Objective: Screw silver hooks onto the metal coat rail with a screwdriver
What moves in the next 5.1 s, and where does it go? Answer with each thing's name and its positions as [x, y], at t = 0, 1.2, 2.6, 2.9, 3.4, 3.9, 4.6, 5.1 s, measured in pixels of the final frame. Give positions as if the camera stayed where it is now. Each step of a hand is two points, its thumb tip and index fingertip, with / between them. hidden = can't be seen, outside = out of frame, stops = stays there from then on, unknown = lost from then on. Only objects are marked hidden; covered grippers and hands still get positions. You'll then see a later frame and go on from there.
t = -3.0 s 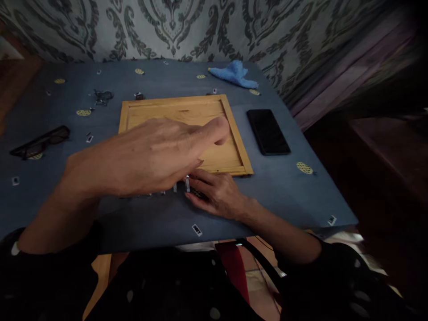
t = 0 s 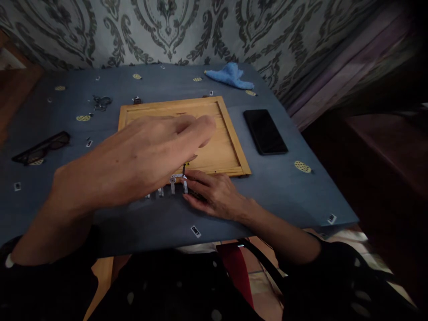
yellow and black screwdriver: [185, 162] [175, 148] [184, 168] [185, 162] [186, 150] [184, 167] [172, 142] [185, 150]
left hand: [200, 149]/[178, 158] [181, 137]/[176, 135] [194, 152]/[179, 159] [195, 154]/[186, 163] [195, 150]/[182, 156] [189, 148]/[181, 163] [185, 137]/[177, 127] [195, 150]/[188, 151]

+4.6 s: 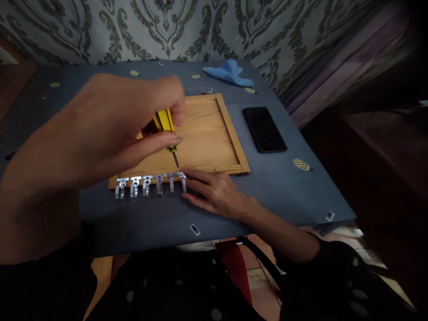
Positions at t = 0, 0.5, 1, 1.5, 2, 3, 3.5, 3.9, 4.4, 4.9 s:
yellow and black screwdriver: [170, 139] [183, 147] [185, 146] [185, 149] [171, 137] [186, 148] [187, 151] [174, 137] [162, 129] [157, 150]
left hand: [183, 134]/[175, 124] [194, 147]/[187, 149] [189, 144]/[186, 147] [188, 150]/[199, 140] [178, 136]/[182, 109] [200, 148]/[191, 142] [196, 151]/[191, 152] [183, 135]/[176, 128] [161, 125]/[156, 117] [153, 151]/[148, 149]

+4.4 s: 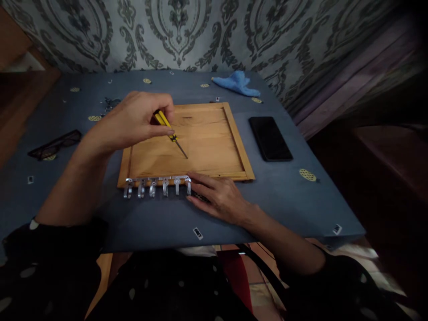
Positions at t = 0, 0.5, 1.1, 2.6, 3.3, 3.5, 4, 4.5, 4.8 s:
yellow and black screwdriver: [171, 134] [165, 154] [166, 154] [166, 154] [166, 154] [166, 154] [169, 148] [179, 151] [183, 155]
left hand: [171, 131]/[167, 123] [162, 154]/[157, 152] [184, 180]/[182, 163] [188, 193]/[191, 171] [147, 156]/[147, 154] [145, 156]/[146, 155] [153, 150]/[146, 148] [171, 135]/[176, 129] [178, 140]/[181, 138]
right hand: [189, 196]/[188, 187] [190, 196]/[187, 187] [189, 196]/[186, 185] [197, 196]/[188, 192] stops

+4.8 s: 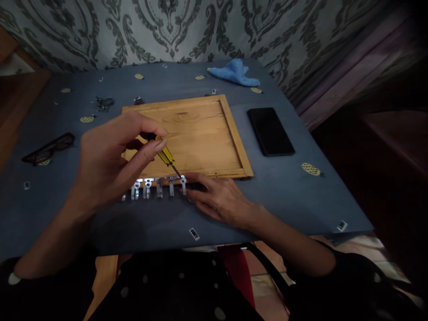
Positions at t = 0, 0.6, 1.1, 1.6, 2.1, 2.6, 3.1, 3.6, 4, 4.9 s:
yellow and black screwdriver: [169, 158] [169, 160] [172, 162] [178, 162] [181, 159] [181, 157] [182, 156] hidden hidden [183, 171]
left hand: [164, 141]/[167, 139] [165, 144]/[168, 143] [167, 151]/[172, 146] [175, 152]/[189, 151] [183, 152]/[205, 151] [213, 128]/[206, 147] [220, 131]/[217, 145] [213, 142]/[226, 145] [218, 126]/[224, 133] [206, 123]/[216, 126]

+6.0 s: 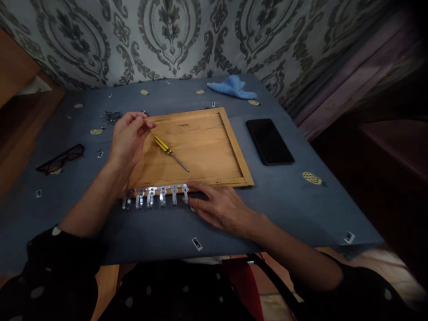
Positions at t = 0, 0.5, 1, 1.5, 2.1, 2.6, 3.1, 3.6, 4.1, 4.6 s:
left hand: [144, 115]/[144, 117] [76, 119]/[77, 119] [97, 147]/[92, 144] [103, 153]/[97, 150] [106, 149]/[100, 147] [146, 159]/[143, 159] [186, 184]/[181, 188] stops

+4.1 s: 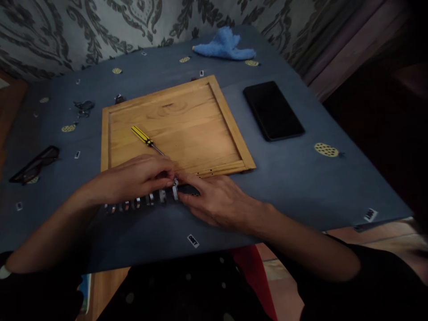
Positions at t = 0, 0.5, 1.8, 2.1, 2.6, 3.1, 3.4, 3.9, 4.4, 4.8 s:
left hand: [174, 180]/[167, 184] [175, 180]/[165, 183] [175, 197]/[172, 173] [176, 198]/[172, 172] [176, 197]/[171, 173] [177, 197]/[171, 173] [177, 197]/[172, 177] [177, 198]/[171, 187] stops

